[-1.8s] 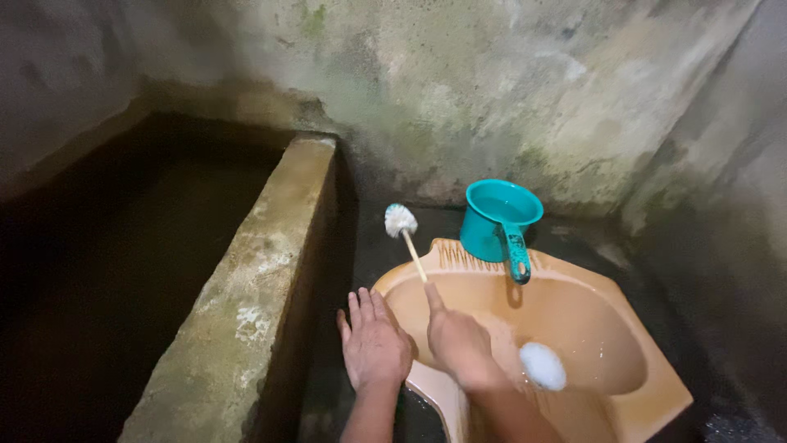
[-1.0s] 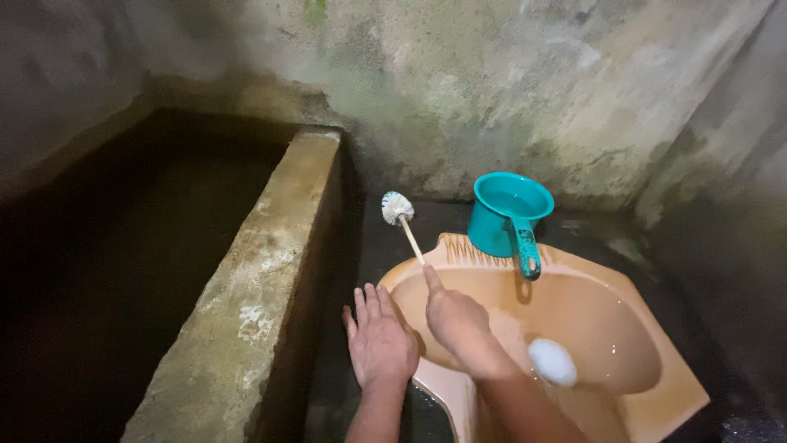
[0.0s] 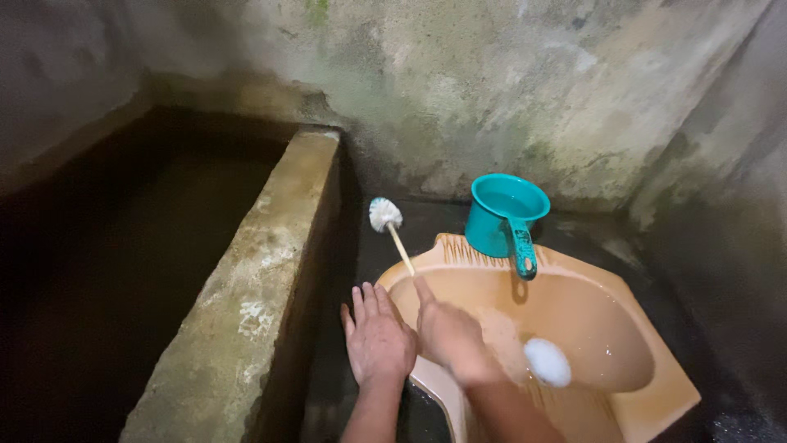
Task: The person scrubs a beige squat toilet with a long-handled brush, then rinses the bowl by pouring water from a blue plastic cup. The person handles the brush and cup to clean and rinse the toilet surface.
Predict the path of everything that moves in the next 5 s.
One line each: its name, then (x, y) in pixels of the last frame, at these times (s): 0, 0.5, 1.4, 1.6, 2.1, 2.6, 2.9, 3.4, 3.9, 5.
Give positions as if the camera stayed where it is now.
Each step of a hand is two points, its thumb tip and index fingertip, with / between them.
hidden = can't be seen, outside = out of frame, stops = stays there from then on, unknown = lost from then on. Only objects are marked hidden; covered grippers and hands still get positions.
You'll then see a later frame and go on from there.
long-handled toilet brush with white bristles: (407, 262) (409, 283) (408, 290) (397, 260) (415, 312) (396, 261) (425, 321) (412, 280) (415, 328) (403, 306)
right hand: (425, 313)/(424, 278) (435, 343)/(428, 300) (434, 354)/(431, 311) (411, 314)/(413, 273) (441, 378)/(433, 331) (411, 315)/(412, 274) (451, 388)/(445, 338) (433, 334)/(429, 295) (453, 405)/(442, 351) (432, 374)/(425, 329)

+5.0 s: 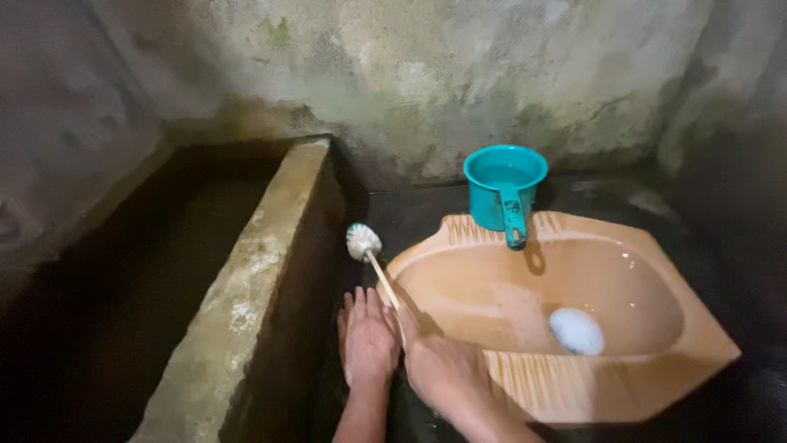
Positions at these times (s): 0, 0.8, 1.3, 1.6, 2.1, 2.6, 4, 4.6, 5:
long-handled toilet brush with white bristles: (390, 293) (395, 321) (386, 271) (383, 327) (380, 292) (382, 328) (378, 263) (364, 304) (358, 274)
left hand: (386, 307)/(366, 290) (377, 314)/(365, 294) (373, 315)/(364, 296) (378, 321)/(364, 302) (377, 318)/(365, 300) (375, 326)/(363, 297) (378, 331)/(365, 302) (382, 339)/(368, 311) (377, 332)/(365, 300)
right hand: (421, 350)/(415, 311) (415, 391)/(414, 344) (395, 301)/(396, 269) (399, 365)/(392, 335) (387, 318)/(391, 296) (398, 371)/(391, 343) (375, 297)/(393, 266) (370, 373)/(382, 329) (361, 337)/(371, 298)

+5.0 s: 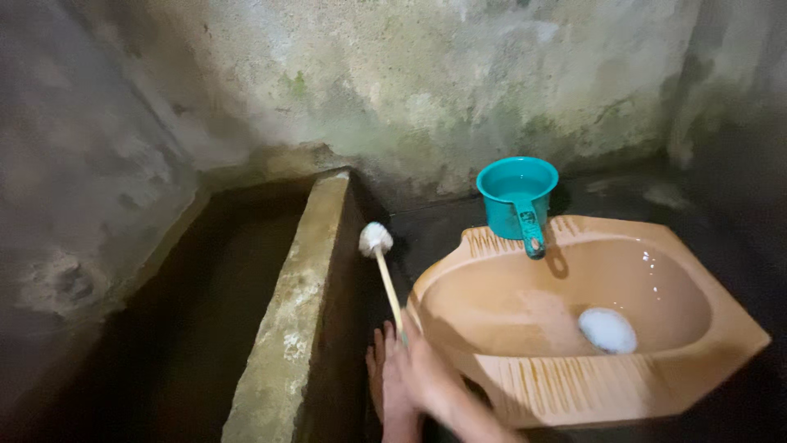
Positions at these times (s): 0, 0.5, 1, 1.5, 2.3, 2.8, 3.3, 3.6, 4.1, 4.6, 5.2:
long-handled toilet brush with white bristles: (392, 295) (395, 296) (398, 312) (393, 277) (394, 287) (391, 320) (384, 249) (388, 295) (383, 247) (400, 335) (385, 262)
right hand: (404, 357)/(407, 317) (404, 356)/(402, 332) (416, 382)/(421, 338) (401, 320)/(407, 285) (410, 346)/(412, 302) (420, 383)/(416, 336) (392, 297)/(399, 260) (411, 353)/(412, 311) (395, 300)/(402, 264) (420, 381)/(417, 334) (395, 310)/(399, 274)

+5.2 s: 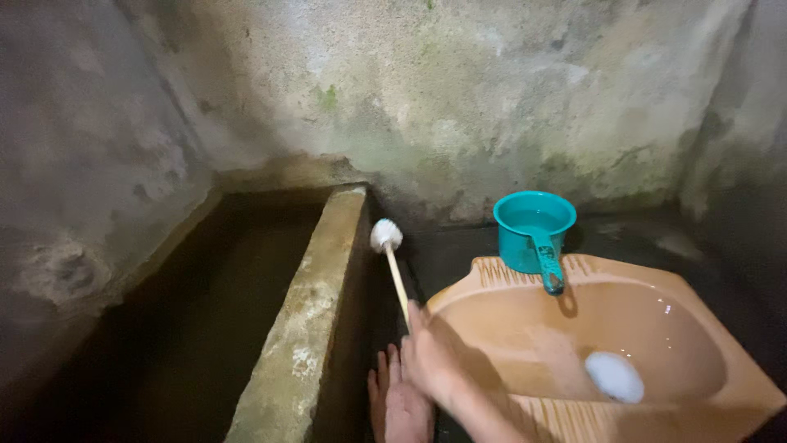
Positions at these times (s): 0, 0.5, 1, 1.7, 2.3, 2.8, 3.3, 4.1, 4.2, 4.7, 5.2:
long-handled toilet brush with white bristles: (401, 290) (409, 348) (408, 293) (404, 303) (414, 362) (403, 312) (404, 353) (401, 355) (400, 342) (396, 310) (390, 304)
right hand: (407, 342)/(413, 304) (431, 403)/(433, 359) (421, 332)/(425, 307) (408, 345)/(416, 320) (436, 440)/(437, 388) (409, 350)/(415, 320) (429, 427)/(429, 372) outside/(427, 385) (420, 420)/(425, 368) (406, 375)/(415, 328) (400, 370)/(407, 332)

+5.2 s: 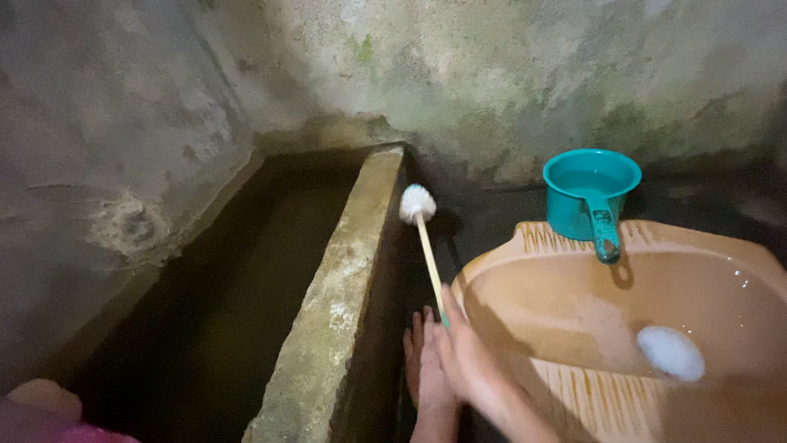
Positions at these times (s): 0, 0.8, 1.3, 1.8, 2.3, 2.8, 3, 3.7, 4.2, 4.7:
long-handled toilet brush with white bristles: (432, 266) (470, 319) stops
teal plastic cup with handle: (589, 196) (589, 196) (600, 189) (573, 207) (554, 185) (572, 85) (566, 39) (479, 115) (559, 72) (729, 81)
left hand: (458, 345)/(443, 313) (462, 341)/(450, 314) (463, 339)/(450, 312) (468, 268)/(455, 252) (482, 213)/(471, 202) (462, 159)/(464, 158) (443, 158)/(459, 158) (414, 243)/(427, 252) (469, 221)/(482, 220) (508, 261)/(515, 268)
right hand: (441, 332)/(449, 294) (552, 307)/(558, 286) (605, 221)/(599, 222) (580, 241)/(581, 246) (575, 272)/(566, 276) (615, 201)/(601, 192) (607, 158)/(591, 143) (509, 195)/(508, 209) (587, 152)/(584, 168) outside/(786, 249)

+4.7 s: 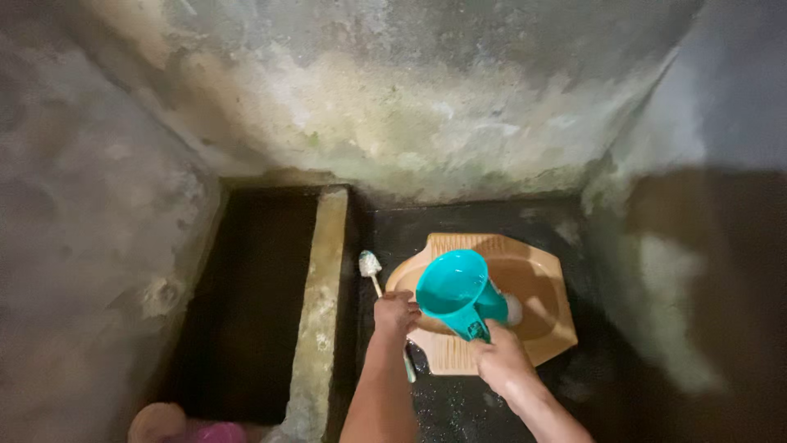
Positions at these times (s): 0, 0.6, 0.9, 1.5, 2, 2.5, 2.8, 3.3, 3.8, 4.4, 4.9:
teal plastic cup with handle: (459, 292) (403, 216) (509, 204) (504, 284) (583, 197) (670, 201) (590, 225) (459, 198) (440, 258) (395, 236) (495, 292)
left hand: (407, 294)/(412, 294) (364, 236)/(371, 244) (413, 187)/(419, 191) (448, 259)/(449, 261) (496, 225)/(498, 216) (513, 201)/(519, 212) (469, 241)/(475, 246) (386, 223)/(391, 232) (374, 276)/(378, 278) (366, 266)/(369, 277) (409, 261)/(412, 283)
right hand: (475, 342)/(471, 338) (412, 264)/(412, 254) (496, 242)/(500, 242) (496, 343)/(494, 325) (542, 262)/(550, 250) (616, 253)/(623, 238) (544, 289)/(558, 266) (454, 264)/(454, 235) (434, 320)/(442, 296) (414, 341)/(412, 290) (474, 419)/(494, 343)

